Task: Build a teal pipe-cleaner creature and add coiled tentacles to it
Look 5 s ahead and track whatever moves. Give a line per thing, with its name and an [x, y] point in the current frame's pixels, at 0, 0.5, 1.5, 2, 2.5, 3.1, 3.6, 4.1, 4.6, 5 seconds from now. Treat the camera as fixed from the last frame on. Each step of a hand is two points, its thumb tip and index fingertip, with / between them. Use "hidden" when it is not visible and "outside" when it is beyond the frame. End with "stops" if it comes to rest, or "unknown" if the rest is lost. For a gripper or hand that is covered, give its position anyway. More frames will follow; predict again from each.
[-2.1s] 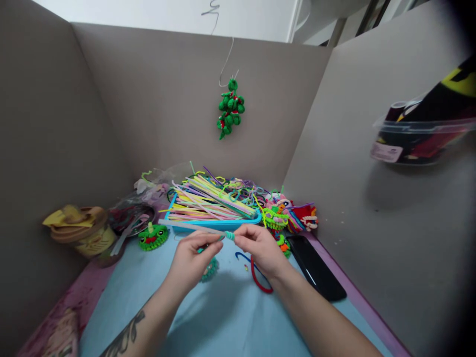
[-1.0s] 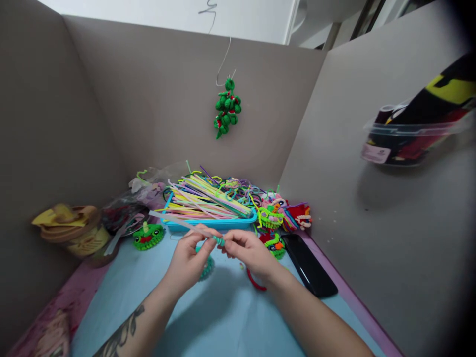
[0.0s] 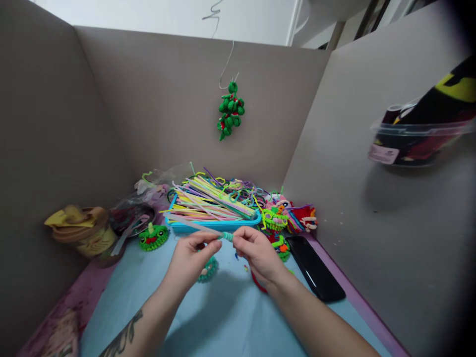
translucent white rod: [206, 229] [201, 231] [210, 229] [203, 232] [204, 233] [204, 237] [204, 237] [198, 238] [197, 237] [206, 234]
coiled teal pipe cleaner: [228, 236] [226, 238] [227, 238] [227, 235] [225, 240] [229, 246] [228, 246] [228, 244] stops
right hand: [231, 238]/[235, 244] [236, 244]/[231, 247] [230, 243]/[234, 247] [236, 236]/[234, 239] [234, 245]/[229, 245] [236, 250]/[234, 249] [232, 250]/[233, 248] [235, 248]/[233, 243] [235, 247]/[231, 245] [242, 257]/[228, 252]

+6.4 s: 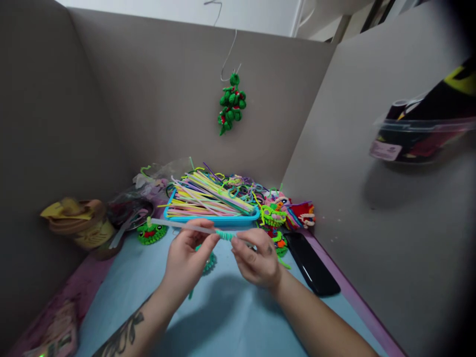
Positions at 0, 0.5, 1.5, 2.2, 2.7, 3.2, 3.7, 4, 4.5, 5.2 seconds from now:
translucent white rod: [198, 228] [206, 228] [207, 226] [203, 226] [204, 227] [204, 230] [205, 228] [208, 227] [208, 229] [208, 224]
left hand: [217, 235]/[212, 227] [216, 235]/[211, 225] [223, 230]/[221, 235] [219, 226]/[219, 227] [220, 226]/[219, 229] [220, 228]/[217, 237] [222, 232]/[222, 230] [224, 231]/[222, 232] [221, 228]/[220, 237] [221, 230]/[221, 231]
right hand: [238, 249]/[231, 240] [227, 236]/[225, 252] [236, 231]/[229, 227] [235, 233]/[229, 231] [234, 232]/[229, 234] [232, 238]/[230, 239] [231, 233]/[227, 238] [237, 228]/[235, 233] [235, 236]/[229, 234] [237, 230]/[233, 233]

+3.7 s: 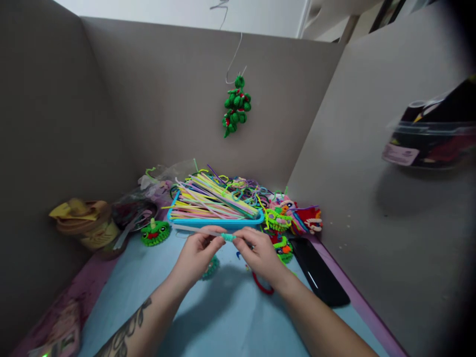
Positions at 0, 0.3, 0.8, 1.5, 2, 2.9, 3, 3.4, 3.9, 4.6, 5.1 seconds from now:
right hand: [235, 238]/[230, 242] [241, 233]/[239, 238] [238, 241]/[232, 238] [241, 235]/[236, 238] [239, 239]/[234, 237] [240, 237]/[234, 235] [241, 236]/[236, 234] [238, 239]/[234, 236] [234, 240]/[228, 238] [237, 238]/[233, 233] [236, 239]/[230, 230]

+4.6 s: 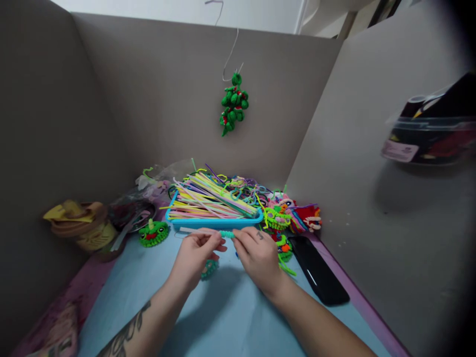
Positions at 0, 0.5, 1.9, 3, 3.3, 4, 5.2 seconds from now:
coiled teal pipe cleaner: [227, 234] [227, 235] [225, 236] [225, 236] [227, 234] [223, 228] [217, 234]
left hand: [223, 231]/[222, 237] [223, 233]/[220, 233] [222, 233]/[219, 233] [221, 237]/[219, 238] [222, 235]/[220, 239] [213, 226]/[210, 228] [222, 234]/[218, 233]
right hand: [236, 238]/[231, 233] [235, 238]/[229, 230] [234, 240]/[229, 234] [235, 235]/[231, 241] [238, 235]/[233, 238] [240, 233]/[234, 234] [232, 243]/[226, 246]

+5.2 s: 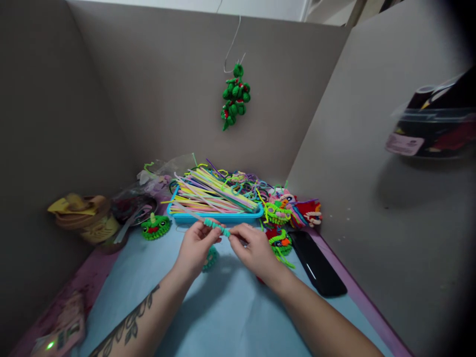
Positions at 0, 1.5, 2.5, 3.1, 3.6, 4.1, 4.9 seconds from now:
translucent white rod: [210, 224] [206, 225] [201, 217] [188, 212] [186, 213] [175, 211] [173, 206]
coiled teal pipe cleaner: [217, 227] [213, 229] [213, 222] [196, 215] [191, 215] [182, 213] [178, 215]
left hand: [223, 227]/[218, 226] [224, 232]/[216, 233] [215, 223]/[214, 216] [191, 210]/[189, 212] [187, 210]/[183, 212] [174, 207]/[173, 209] [176, 202]/[177, 197]
right hand: [232, 236]/[226, 239] [227, 240]/[226, 245] [230, 236]/[227, 239] [231, 284]/[222, 275] unknown

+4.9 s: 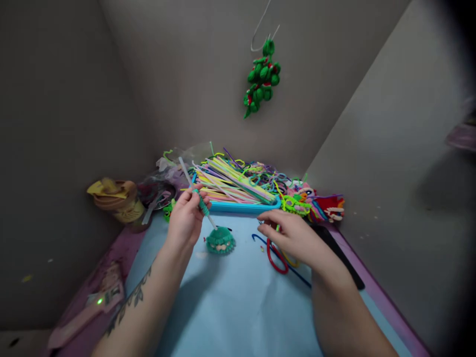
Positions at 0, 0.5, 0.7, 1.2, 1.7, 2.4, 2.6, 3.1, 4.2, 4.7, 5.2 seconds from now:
translucent white rod: [198, 194] [209, 201] [210, 202] [209, 200] [191, 199] [189, 199] [193, 200] [194, 200] [132, 188] [160, 190] [178, 192]
coiled teal pipe cleaner: [202, 203] [214, 212] [216, 210] [216, 210] [196, 210] [194, 209] [198, 211] [198, 211] [145, 201] [168, 203] [187, 204]
straight teal pipe cleaner: hidden hidden hidden hidden [249, 189] [253, 190] [254, 190] [251, 190] [252, 192] [288, 225] hidden
left hand: [201, 191]/[201, 186] [211, 196]/[210, 191] [215, 200]/[213, 195] [212, 200]/[210, 194] [191, 193]/[191, 186] [190, 192]/[189, 185] [194, 193]/[193, 186] [197, 193]/[196, 187] [131, 183]/[127, 176] [160, 185]/[157, 179] [182, 188]/[179, 184]
right hand: [259, 227]/[256, 223] [278, 213]/[273, 215] [273, 215]/[270, 218] [279, 208]/[274, 210] [264, 209]/[263, 202] [275, 209]/[270, 210] [272, 205]/[271, 204] [271, 205]/[270, 208] [272, 211]/[270, 207] [322, 255]/[317, 255] unknown

